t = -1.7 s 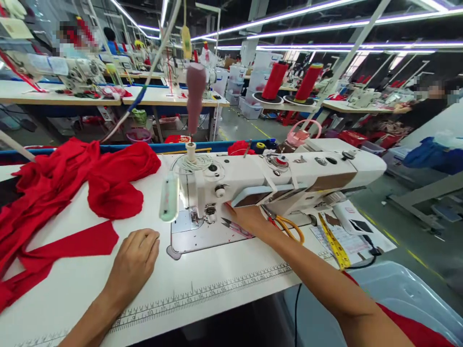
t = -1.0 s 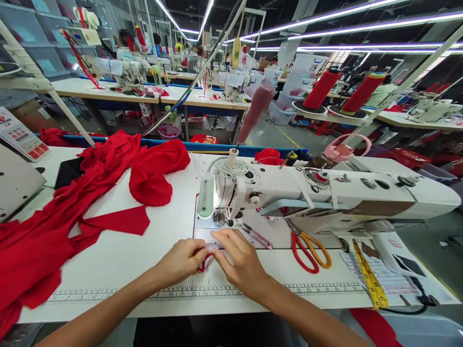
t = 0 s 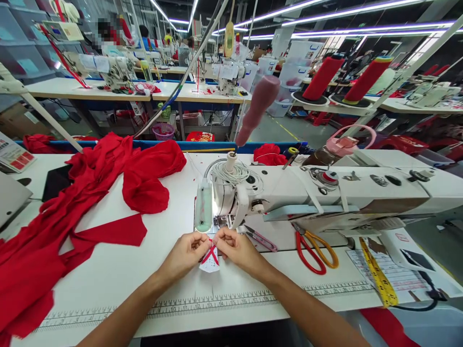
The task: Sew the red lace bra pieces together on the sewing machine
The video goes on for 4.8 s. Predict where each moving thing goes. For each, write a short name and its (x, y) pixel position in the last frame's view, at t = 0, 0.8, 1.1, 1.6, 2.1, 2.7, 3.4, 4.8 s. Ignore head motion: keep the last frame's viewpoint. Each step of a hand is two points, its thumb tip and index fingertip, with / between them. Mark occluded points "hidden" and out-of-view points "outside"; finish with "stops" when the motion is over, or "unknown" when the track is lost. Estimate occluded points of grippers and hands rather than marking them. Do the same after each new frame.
pink thread snips: (260, 239) (260, 239) (260, 239) (253, 240) (226, 255) (227, 252) (228, 245) (229, 253)
right hand: (211, 241)/(214, 245) (216, 237)/(219, 247) (232, 233)/(232, 241) (265, 246)/(255, 243) (219, 251)/(234, 266) (222, 249)/(232, 265) (227, 245)/(230, 250) (222, 248)/(232, 267)

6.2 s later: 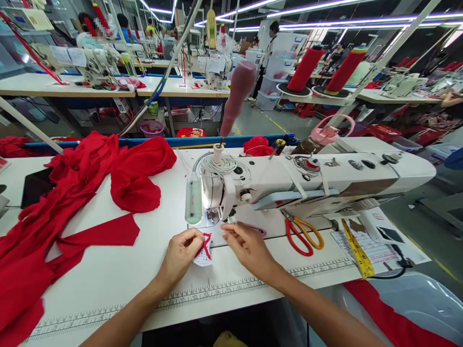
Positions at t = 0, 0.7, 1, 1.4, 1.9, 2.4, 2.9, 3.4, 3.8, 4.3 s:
white label with red ribbon loop: (204, 250) (209, 241) (212, 240) (211, 240) (210, 241) (210, 239) (210, 229) (211, 231) (206, 232) (206, 232)
red lace bra cup piece: (136, 192) (136, 192) (136, 192) (136, 192) (136, 192) (136, 192) (136, 192) (136, 192) (136, 192) (120, 190)
left hand: (203, 236)/(201, 248) (203, 247)/(211, 241) (204, 246)/(211, 238) (201, 245)/(210, 239) (200, 246)/(209, 240) (196, 246)/(207, 241) (193, 237)/(210, 229) (190, 241)/(207, 233) (123, 189)/(115, 186) (97, 166)/(95, 162)
right hand: (226, 232)/(222, 230) (216, 227)/(212, 230) (224, 235)/(211, 233) (230, 232)/(218, 231) (227, 234)/(207, 227) (227, 238)/(210, 237) (230, 233)/(209, 224) (231, 235)/(211, 232) (230, 235)/(209, 238) (229, 235)/(210, 239)

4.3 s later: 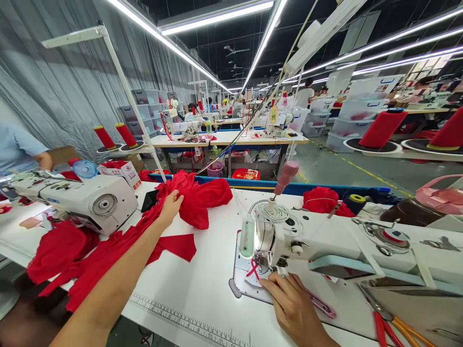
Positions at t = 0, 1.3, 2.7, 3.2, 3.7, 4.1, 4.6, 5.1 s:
red lace bra cup piece: (194, 211) (181, 227) (213, 299) (166, 227) outside (235, 345) (219, 321) (223, 335)
left hand: (187, 192)/(185, 190) (171, 195)/(170, 201) (204, 218)/(200, 217) (143, 216)/(150, 211) (193, 336)/(225, 298) (242, 304)/(238, 320) (241, 277)/(240, 284) (241, 285)/(252, 293)
right hand: (279, 286)/(258, 281) (234, 281)/(221, 266) (222, 277)/(230, 294) (197, 236)/(196, 226) outside/(220, 333) (247, 312)/(249, 300) (247, 304)/(242, 307) (281, 293)/(258, 278)

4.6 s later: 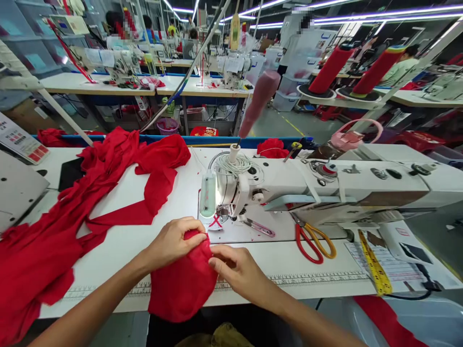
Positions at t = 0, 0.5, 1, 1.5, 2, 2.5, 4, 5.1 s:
red lace bra cup piece: (184, 280) (191, 283) (197, 278) (197, 277) stops
left hand: (202, 235)/(202, 241) (203, 240)/(214, 243) (205, 240)/(214, 244) (202, 238)/(213, 244) (202, 238)/(213, 243) stops
right hand: (210, 257)/(205, 260) (237, 235)/(219, 229) (239, 234)/(220, 228) (238, 234)/(216, 224) (238, 233)/(218, 221) (237, 230)/(222, 225) (241, 232)/(223, 226) (240, 232)/(220, 223)

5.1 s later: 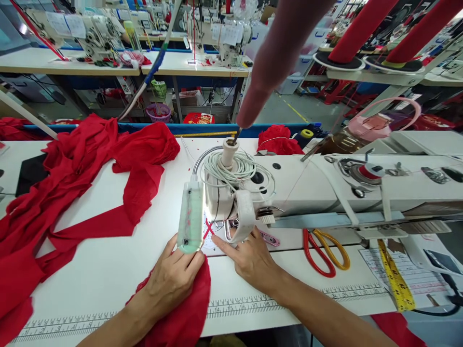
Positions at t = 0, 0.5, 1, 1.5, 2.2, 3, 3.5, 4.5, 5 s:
white label with red ribbon loop: (211, 234) (211, 235) (211, 235) (216, 235) (216, 234) (215, 231) (220, 238) (217, 232) (218, 231)
red lace bra cup piece: (184, 307) (180, 318) (173, 301) (181, 295) (181, 289) (185, 284) stops
left hand: (190, 254)/(202, 257) (193, 252)/(201, 255) (195, 245)/(205, 247) (202, 229)/(204, 235) (204, 230)/(197, 232) (206, 224)/(192, 237) (207, 227)/(197, 234) (203, 226)/(195, 230) (204, 228)/(195, 235)
right hand: (238, 244)/(213, 233) (241, 248)/(213, 237) (234, 252)/(211, 244) (237, 253)/(213, 247) (238, 253)/(215, 248) (237, 253)/(215, 246) (235, 240)/(224, 246) (228, 238)/(210, 226) (226, 241)/(205, 228)

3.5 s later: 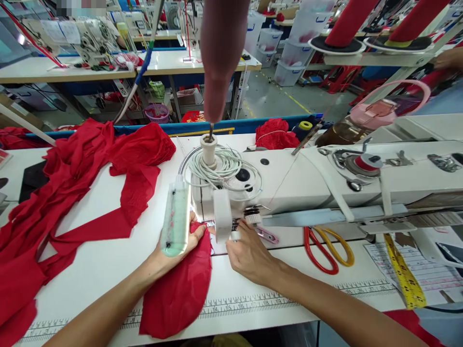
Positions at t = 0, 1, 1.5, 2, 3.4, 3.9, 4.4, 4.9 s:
red lace bra cup piece: (178, 286) (178, 283) (178, 284) (183, 284) (180, 272) stops
left hand: (202, 226)/(192, 235) (199, 226)/(192, 230) (199, 228)/(192, 235) (194, 238)/(204, 231) (193, 242)/(207, 235) (196, 241)/(208, 228) stops
right hand: (231, 239)/(221, 245) (224, 237)/(206, 226) (223, 240)/(200, 228) (226, 241)/(205, 229) (227, 241)/(213, 237) (229, 244)/(225, 251) (229, 243)/(223, 248) (240, 224)/(230, 226)

